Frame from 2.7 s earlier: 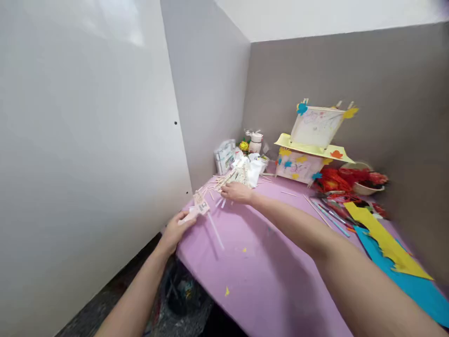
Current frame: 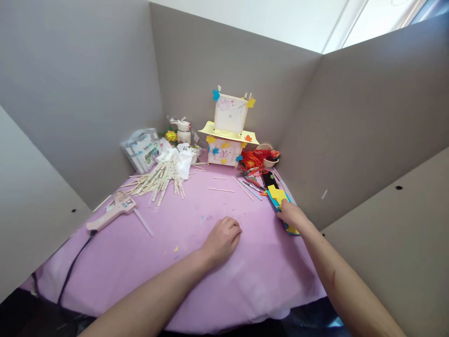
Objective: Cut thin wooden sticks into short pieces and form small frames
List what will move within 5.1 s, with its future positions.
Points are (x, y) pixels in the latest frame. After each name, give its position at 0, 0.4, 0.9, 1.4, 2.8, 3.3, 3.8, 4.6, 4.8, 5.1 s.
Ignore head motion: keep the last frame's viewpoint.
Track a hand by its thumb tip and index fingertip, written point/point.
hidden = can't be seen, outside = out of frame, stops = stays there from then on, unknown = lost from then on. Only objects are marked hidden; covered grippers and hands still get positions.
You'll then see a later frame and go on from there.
blue and yellow paper sheets: (281, 202) (289, 188) (301, 168) (291, 168) (286, 167) (285, 165) (272, 98) (228, 131) stops
paper lantern box with two flowers: (230, 114) (230, 114) (230, 114) (235, 110) hidden hidden (212, 82) hidden hidden hidden
left hand: (239, 235)/(243, 237) (218, 172)/(221, 169) (214, 118)/(209, 111) (232, 103)/(234, 93) unknown
right hand: (278, 214)/(281, 208) (304, 198)/(299, 197) (317, 174)/(315, 170) (307, 170)/(305, 168) (301, 169)/(298, 167) (300, 167)/(297, 165) (283, 110)/(278, 109) (271, 145)/(269, 139) (277, 166)/(273, 162) (278, 179)/(274, 175)

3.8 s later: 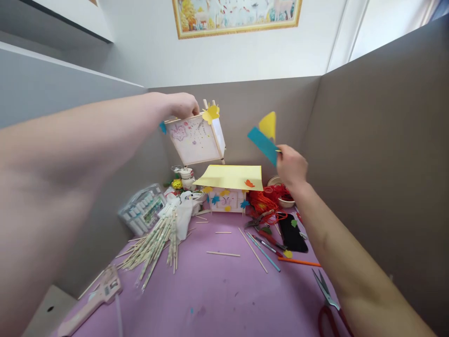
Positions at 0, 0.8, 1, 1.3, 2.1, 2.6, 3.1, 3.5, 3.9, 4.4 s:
blue and yellow paper sheets: (265, 139) (227, 178) stops
paper lantern box with two flowers: (196, 139) hidden hidden hidden (230, 158) stops
orange pen: (299, 262) (299, 262) (299, 262) (299, 262) (299, 262) (318, 266) (314, 234) (309, 232) stops
small yellow paper flower: (288, 254) (288, 254) (288, 254) (288, 254) (288, 254) (288, 254) (288, 254) (291, 253) (295, 251) (261, 185)
right hand: (281, 152)/(277, 149) (270, 206)/(268, 194) (285, 238)/(280, 227) (293, 257)/(287, 245) (344, 285)/(337, 271) (293, 262)/(289, 260) (335, 266)/(319, 254) (297, 261)/(294, 255) (298, 256)/(295, 256) (258, 189)/(258, 188)

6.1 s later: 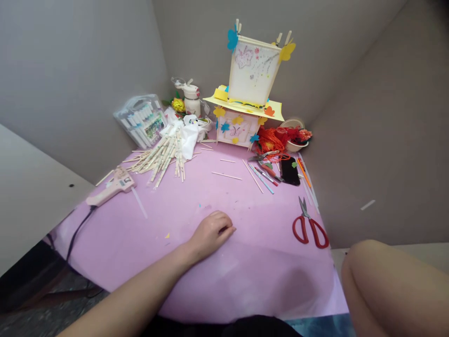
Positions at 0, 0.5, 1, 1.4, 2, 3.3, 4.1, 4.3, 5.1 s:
light blue pen: (263, 181) (263, 181) (263, 181) (263, 181) (267, 177) (305, 188) stops
red and silver pen: (267, 176) (267, 176) (267, 176) (266, 174) (271, 176) (307, 186) stops

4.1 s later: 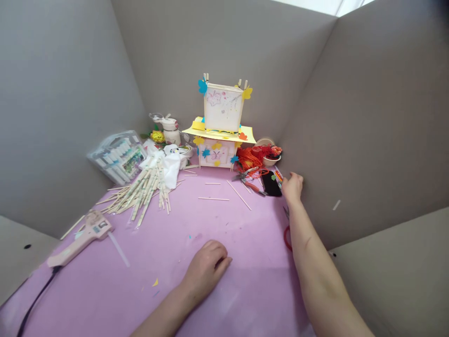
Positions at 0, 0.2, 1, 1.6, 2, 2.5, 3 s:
left hand: (229, 257)/(226, 266) (229, 258)/(226, 267) (231, 263)/(229, 269) (211, 243)/(214, 239) (190, 252)/(192, 247) (173, 283)/(177, 274) outside
right hand: (286, 178)/(288, 173) (264, 182)/(264, 177) (251, 193)/(250, 187) (252, 194)/(249, 190) (252, 194)/(248, 191) (247, 197)/(244, 194) (245, 199)/(242, 197)

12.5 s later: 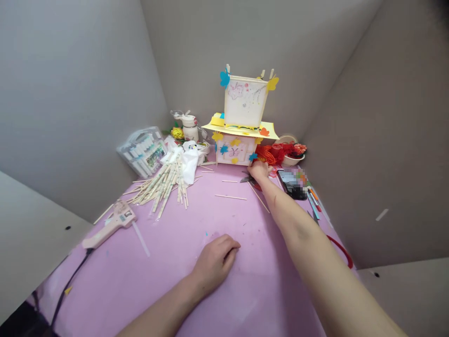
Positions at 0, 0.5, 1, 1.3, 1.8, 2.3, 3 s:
left hand: (234, 250)/(241, 250) (233, 250)/(241, 251) (233, 250)/(240, 251) (233, 251)/(240, 252) (233, 252)/(240, 250) (219, 241)/(219, 251) (247, 272)/(250, 245)
right hand: (251, 165)/(253, 167) (250, 166)/(253, 166) (261, 170)/(265, 169) (283, 186)/(295, 180) (274, 211)/(279, 202) (232, 250)/(224, 245) (227, 254)/(220, 253)

